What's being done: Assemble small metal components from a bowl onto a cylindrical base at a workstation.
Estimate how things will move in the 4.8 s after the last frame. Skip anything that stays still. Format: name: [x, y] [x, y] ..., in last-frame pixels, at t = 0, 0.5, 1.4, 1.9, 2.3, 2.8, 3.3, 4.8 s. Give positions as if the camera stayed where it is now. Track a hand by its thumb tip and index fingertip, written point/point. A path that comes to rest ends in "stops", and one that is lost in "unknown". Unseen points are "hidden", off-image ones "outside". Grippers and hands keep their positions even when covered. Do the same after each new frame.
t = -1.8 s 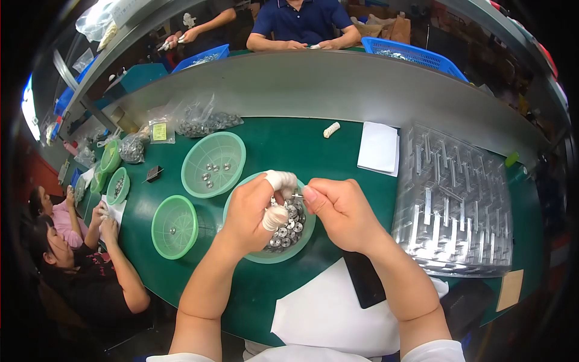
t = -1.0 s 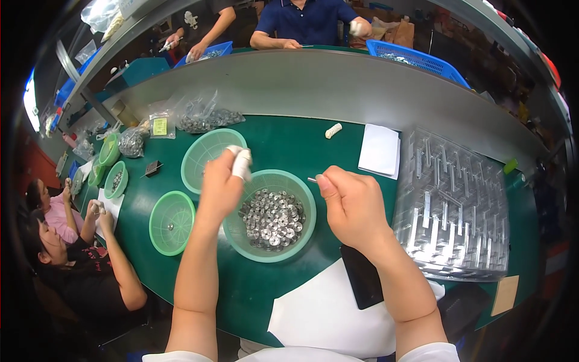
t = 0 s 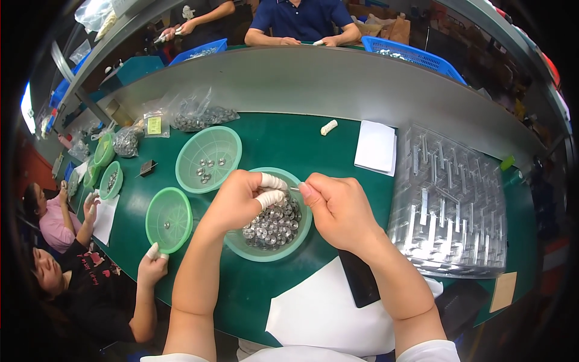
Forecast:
thin metal rod: [295, 188] [295, 187] [292, 196] [296, 192] [294, 190] [294, 202] [290, 201] [301, 215]
small round metal disc: [284, 190] [283, 183] [287, 195] [287, 191] [286, 189] [286, 201] [284, 200] [290, 219]
left hand: [279, 197]/[285, 189] [278, 184]/[288, 180] [277, 189]/[288, 183] [289, 202]/[293, 177] [292, 202]/[292, 174] [293, 208]/[290, 189] [299, 213]/[281, 202] [311, 249]/[293, 218]
right hand: [303, 187]/[314, 199] [303, 183]/[314, 199] [298, 192]/[304, 212] [302, 186]/[308, 210] [303, 183]/[304, 209] [300, 194]/[308, 219] [298, 196]/[308, 212] [302, 205]/[317, 232]

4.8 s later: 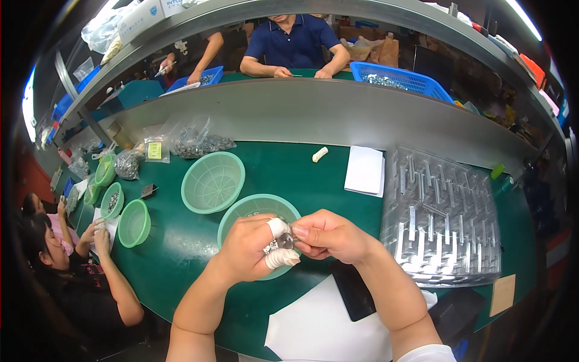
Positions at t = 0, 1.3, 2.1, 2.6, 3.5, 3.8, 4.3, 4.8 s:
thin metal rod: [294, 235] [288, 235] [252, 318] [287, 346] [274, 311] [284, 289] [278, 247] [297, 212]
small round metal disc: [285, 240] [281, 236] hidden hidden hidden hidden hidden [290, 207]
left hand: [304, 266]/[288, 239] [296, 248]/[285, 230] [240, 320]/[225, 315] [228, 360]/[220, 355] [198, 229]/[201, 238] [186, 198]/[199, 203] [248, 230]/[255, 221] [277, 209]/[296, 190]
right hand: [295, 227]/[309, 250] [290, 226]/[300, 249] [246, 326]/[264, 322] [302, 352]/[312, 344] [280, 326]/[302, 321] [290, 304]/[310, 302] [289, 259]/[305, 269] [307, 214]/[311, 225]

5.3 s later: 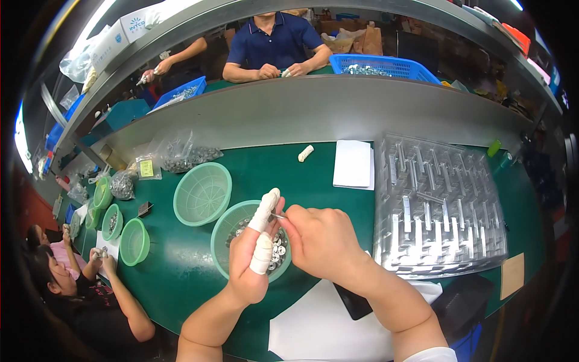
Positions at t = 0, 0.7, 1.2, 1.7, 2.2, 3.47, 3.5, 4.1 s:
thin metal rod: [279, 216] [274, 217] [283, 234] [274, 238] [277, 236] [279, 241] stops
small round metal disc: [271, 215] hidden hidden [267, 238] hidden [275, 244] stops
left hand: [266, 236]/[273, 197] [268, 237]/[272, 197] [281, 242]/[275, 227] [278, 247]/[268, 240] [282, 252]/[270, 231] [276, 249]/[270, 235] stops
right hand: [285, 221]/[298, 228] [284, 217]/[288, 229] [283, 235]/[297, 253] [279, 240]/[288, 252] [280, 238]/[295, 252] stops

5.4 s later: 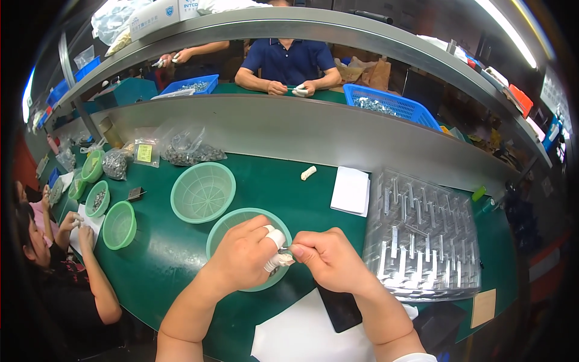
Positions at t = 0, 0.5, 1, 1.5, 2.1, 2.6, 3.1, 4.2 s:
thin metal rod: [287, 249] [293, 244] [294, 251] [287, 250] [238, 325] outside [238, 328] [282, 256]
left hand: [286, 256]/[278, 244] [304, 267]/[284, 248] [287, 261]/[278, 248] [290, 259]/[276, 250] [221, 333]/[213, 326] outside [177, 254]/[182, 262] [257, 261]/[270, 241]
right hand: [293, 247]/[299, 258] [295, 242]/[305, 258] [295, 247]/[306, 267] [292, 244]/[296, 256] [235, 333]/[244, 332] outside [245, 340]/[268, 337] [289, 262]/[300, 270]

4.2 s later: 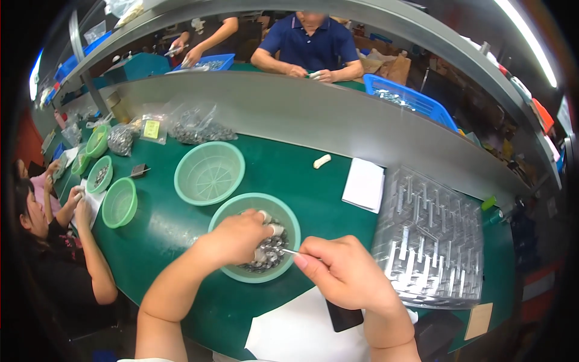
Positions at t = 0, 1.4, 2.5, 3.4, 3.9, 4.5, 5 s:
thin metal rod: [290, 252] [297, 223] [304, 214] [302, 242] [302, 225] [304, 220] [310, 231]
small round metal disc: hidden [285, 214] [301, 214] [295, 242] [298, 223] [302, 222] [303, 230]
left hand: [262, 250]/[277, 230] [276, 200]/[278, 197] [288, 224]/[299, 208] [298, 256]/[302, 238] [296, 230]/[307, 215] [296, 233]/[303, 206] [306, 240]/[311, 222]
right hand: [298, 259]/[309, 267] [303, 231]/[307, 241] [310, 222]/[313, 229] [308, 246]/[314, 263] [310, 230]/[312, 240] [306, 225]/[310, 235] [314, 227]/[320, 233]

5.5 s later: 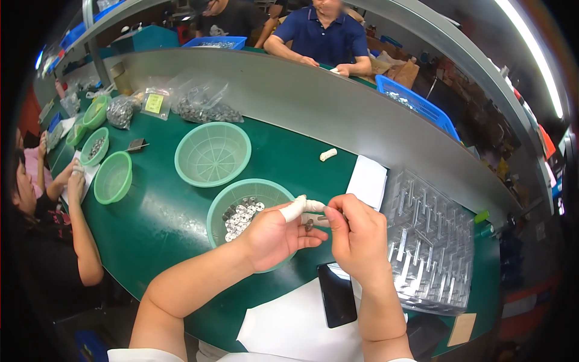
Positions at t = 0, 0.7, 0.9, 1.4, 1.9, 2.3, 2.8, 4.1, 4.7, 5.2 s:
thin metal rod: [322, 218] [328, 228] [323, 232] [322, 236] [319, 228] [319, 221] [308, 214] [306, 221] [302, 222] [309, 221]
small bright green basket: [113, 177] [113, 177] [117, 177] [138, 182] [153, 189] stops
small round metal disc: [308, 224] [187, 201] [166, 195] [131, 185] [151, 189] stops
left hand: [303, 199]/[325, 209] [139, 159]/[143, 150] [112, 162]/[113, 155] [158, 204]/[153, 191] [252, 228]/[261, 208] [255, 228]/[265, 218] [293, 222]/[298, 202] [299, 233]/[312, 205] [308, 233]/[298, 216] [315, 235]/[302, 219]
right hand: [329, 208]/[332, 212] [335, 211]/[339, 221] [329, 216]/[334, 224] [327, 220]/[331, 227] [322, 224]/[321, 223] [317, 223]/[323, 229] [316, 211]/[315, 225] [313, 217]/[312, 233] [310, 219]/[313, 230] [315, 216]/[314, 232]

